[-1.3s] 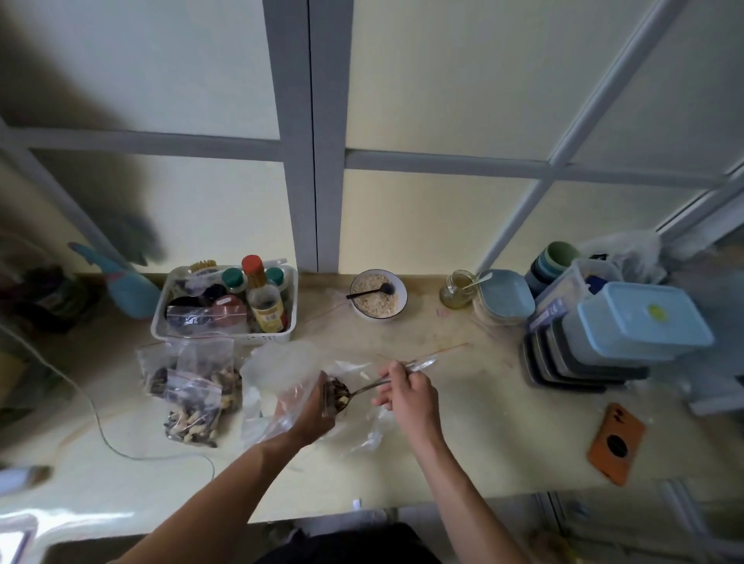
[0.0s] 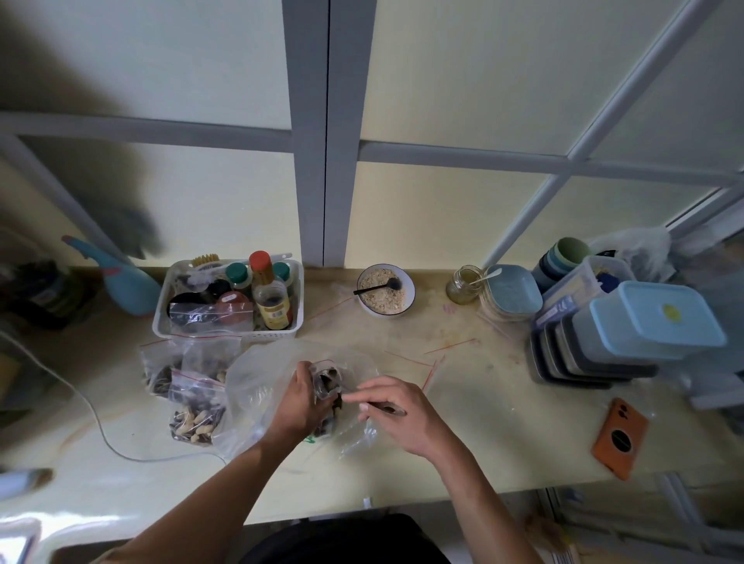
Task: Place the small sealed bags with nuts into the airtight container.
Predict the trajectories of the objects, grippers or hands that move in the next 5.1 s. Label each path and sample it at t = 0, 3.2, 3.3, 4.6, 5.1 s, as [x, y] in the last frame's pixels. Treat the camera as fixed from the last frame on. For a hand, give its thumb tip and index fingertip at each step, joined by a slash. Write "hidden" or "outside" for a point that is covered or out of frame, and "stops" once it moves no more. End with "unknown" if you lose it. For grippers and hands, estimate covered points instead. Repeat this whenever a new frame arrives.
long metal spoon: [363, 404] hidden hidden [382, 394] [375, 387]
large translucent plastic bag with green print: [293, 390] [340, 350] [346, 350] [312, 396] [293, 413]
left hand: [337, 395]/[317, 375] [377, 329]/[351, 314] [386, 335]/[361, 317] [319, 383]/[286, 387] [318, 417]/[302, 405]
right hand: [363, 404]/[346, 396] [372, 364]/[365, 364] [374, 373]/[364, 366] [391, 383]/[384, 392] [398, 371]/[385, 381]

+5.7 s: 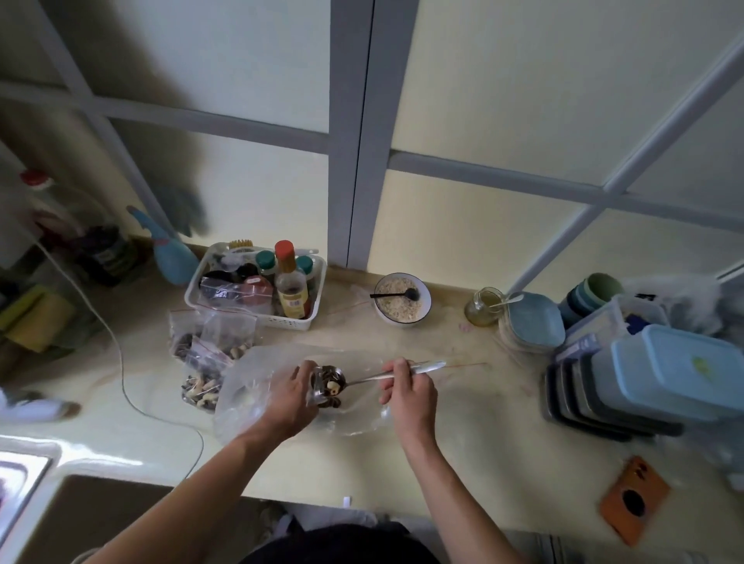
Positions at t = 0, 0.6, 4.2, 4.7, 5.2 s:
long metal spoon: [370, 379] [331, 395] hidden [369, 387] [364, 375]
right hand: [403, 366]/[383, 376] [329, 391]/[316, 389] unknown

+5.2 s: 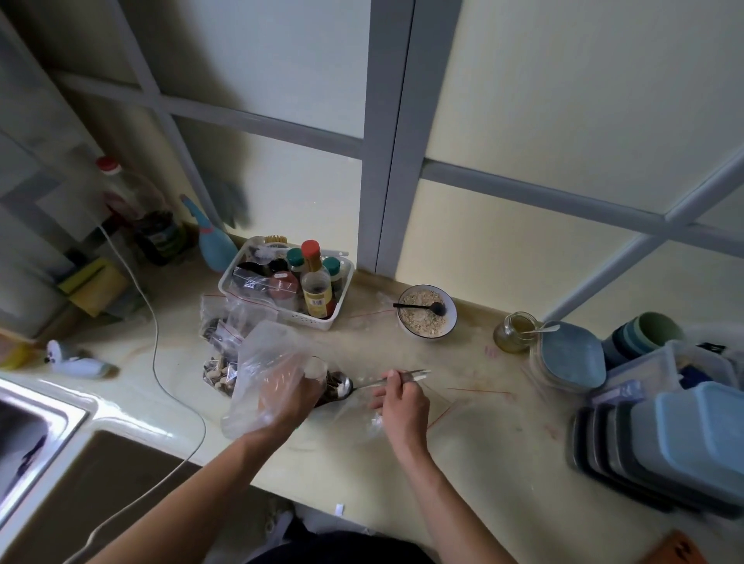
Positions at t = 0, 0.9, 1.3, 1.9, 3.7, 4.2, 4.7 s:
long metal spoon: [370, 385] [369, 358] [333, 372] [331, 356] [289, 399] [285, 395] [343, 405]
large translucent plastic bag with green print: [296, 378] [289, 365] [281, 363] [280, 362] hidden [282, 356] [314, 388]
left hand: [314, 379]/[310, 377] [330, 379]/[316, 344] [327, 380]/[312, 345] [312, 375]/[308, 353] unknown
right hand: [394, 373]/[379, 384] [408, 345]/[385, 356] [327, 367]/[318, 359] [345, 359]/[333, 351] [301, 389]/[291, 403] [301, 390]/[287, 398] [330, 405]/[336, 409]

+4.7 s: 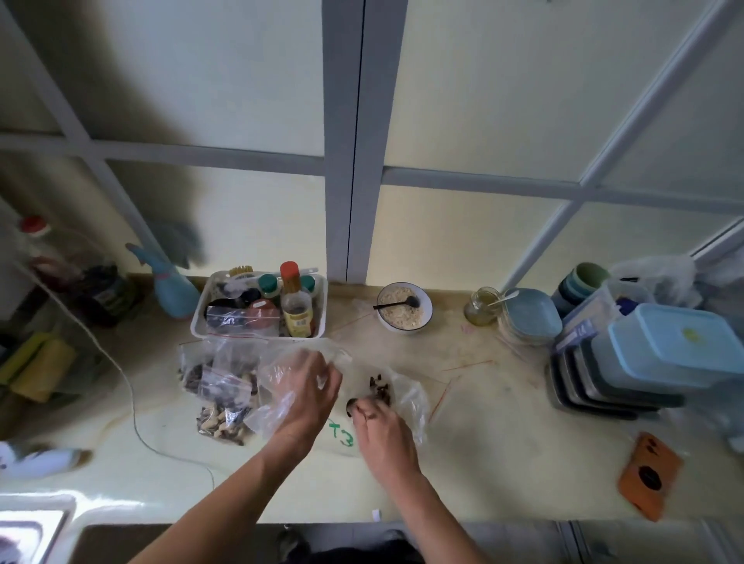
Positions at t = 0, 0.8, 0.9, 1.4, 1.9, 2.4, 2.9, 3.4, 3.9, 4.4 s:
long metal spoon: [363, 409] [394, 418] [395, 416] [389, 407] [388, 432] [389, 423] [418, 427] [446, 449] [470, 466] [451, 464]
large translucent plastic bag with green print: [332, 401] [350, 392] [348, 392] [356, 424] [323, 436] [313, 429] [314, 445] [325, 444] [340, 447] [343, 454]
left hand: [335, 366]/[326, 378] [372, 381]/[382, 356] [371, 379]/[377, 358] [367, 390]/[370, 365] [341, 421]/[349, 378] [337, 413]/[335, 404] [350, 444]/[373, 412] [371, 461]/[380, 438] [389, 467]/[396, 431] [388, 457]/[396, 434]
right hand: [352, 412]/[356, 415] [387, 414]/[385, 417] [388, 412]/[383, 408] [393, 412]/[380, 405] [377, 432]/[375, 430] [405, 419]/[391, 421] [448, 413]/[426, 419] [479, 431]/[455, 442] [508, 450]/[481, 462] [472, 442]/[452, 457]

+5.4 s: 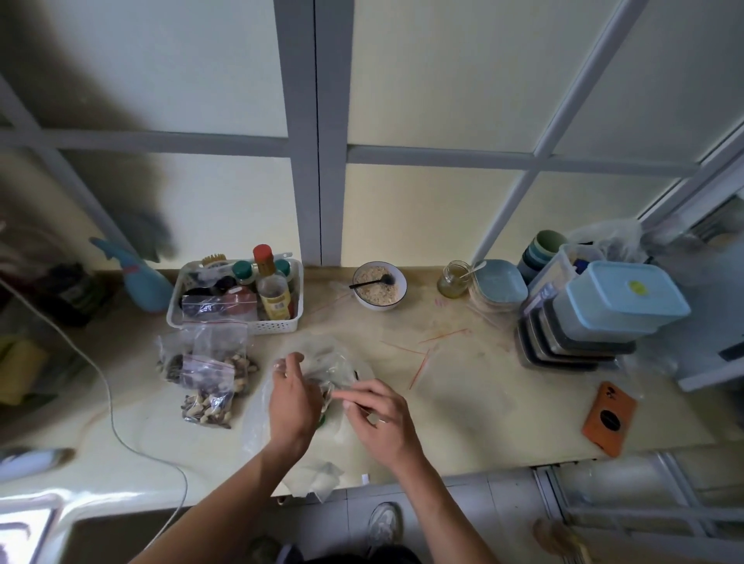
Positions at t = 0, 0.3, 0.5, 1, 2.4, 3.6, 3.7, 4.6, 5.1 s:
long metal spoon: [355, 404] [357, 372] [382, 364] [361, 375] [321, 373] [334, 358] [334, 355] [350, 360] [349, 359]
large translucent plastic bag with green print: [312, 407] [308, 406] [306, 403] [303, 392] [289, 393] [296, 383] [301, 382] [299, 399] [312, 385]
left hand: [312, 391]/[305, 362] [303, 387]/[297, 357] [305, 387]/[301, 352] [296, 389]/[301, 340] [260, 417]/[261, 413] [270, 370]/[277, 375] [282, 353]/[287, 356] [316, 330]/[320, 329] [288, 366]/[290, 373]
right hand: [351, 399]/[335, 387] [378, 372]/[364, 371] [397, 370]/[385, 365] [371, 373]/[361, 369] [330, 356]/[325, 379] [324, 356]/[324, 381] [324, 354]/[326, 377] [356, 353]/[347, 373] [360, 352]/[349, 365]

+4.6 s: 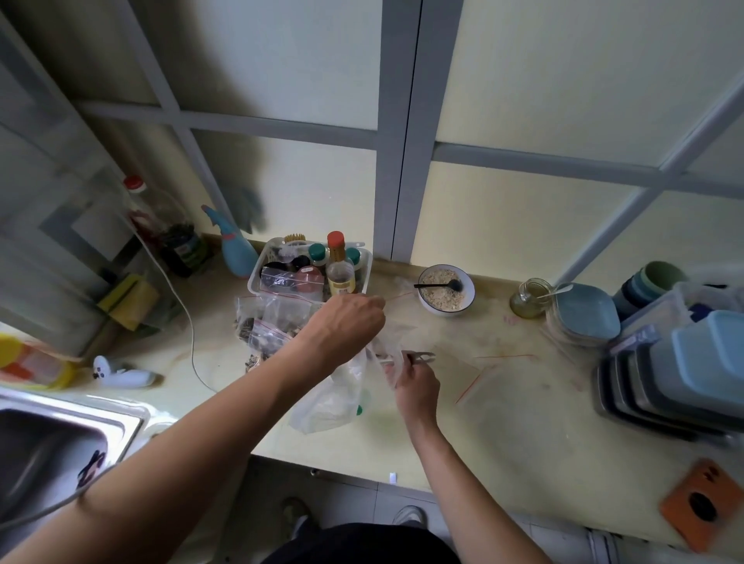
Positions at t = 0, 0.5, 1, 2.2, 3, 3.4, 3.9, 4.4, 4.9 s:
long metal spoon: [399, 358] [398, 357] [366, 358] [365, 360] [375, 389] [380, 402] [378, 397] [380, 398] [384, 405]
large translucent plastic bag with green print: [342, 384] [357, 373] [346, 365] [319, 382] [329, 388] [331, 389] [334, 390] [336, 389] [345, 392]
small clear zip bag with red seal: hidden hidden hidden [341, 408] [346, 417] [348, 422] [337, 417] stops
left hand: [368, 323]/[373, 322] [338, 350]/[339, 358] [321, 369]/[324, 368] [367, 311]/[364, 313] [368, 382]/[383, 375] [346, 374]/[360, 372] [317, 353]/[326, 333] [329, 348]/[345, 354] [346, 347]/[342, 343]
right hand: [406, 353]/[393, 370] [410, 353]/[397, 363] [375, 352]/[363, 362] [366, 357]/[362, 362] [364, 400]/[357, 399] [361, 401]/[365, 401] [367, 391]/[363, 375] [365, 394]/[365, 381] [367, 395]/[366, 386]

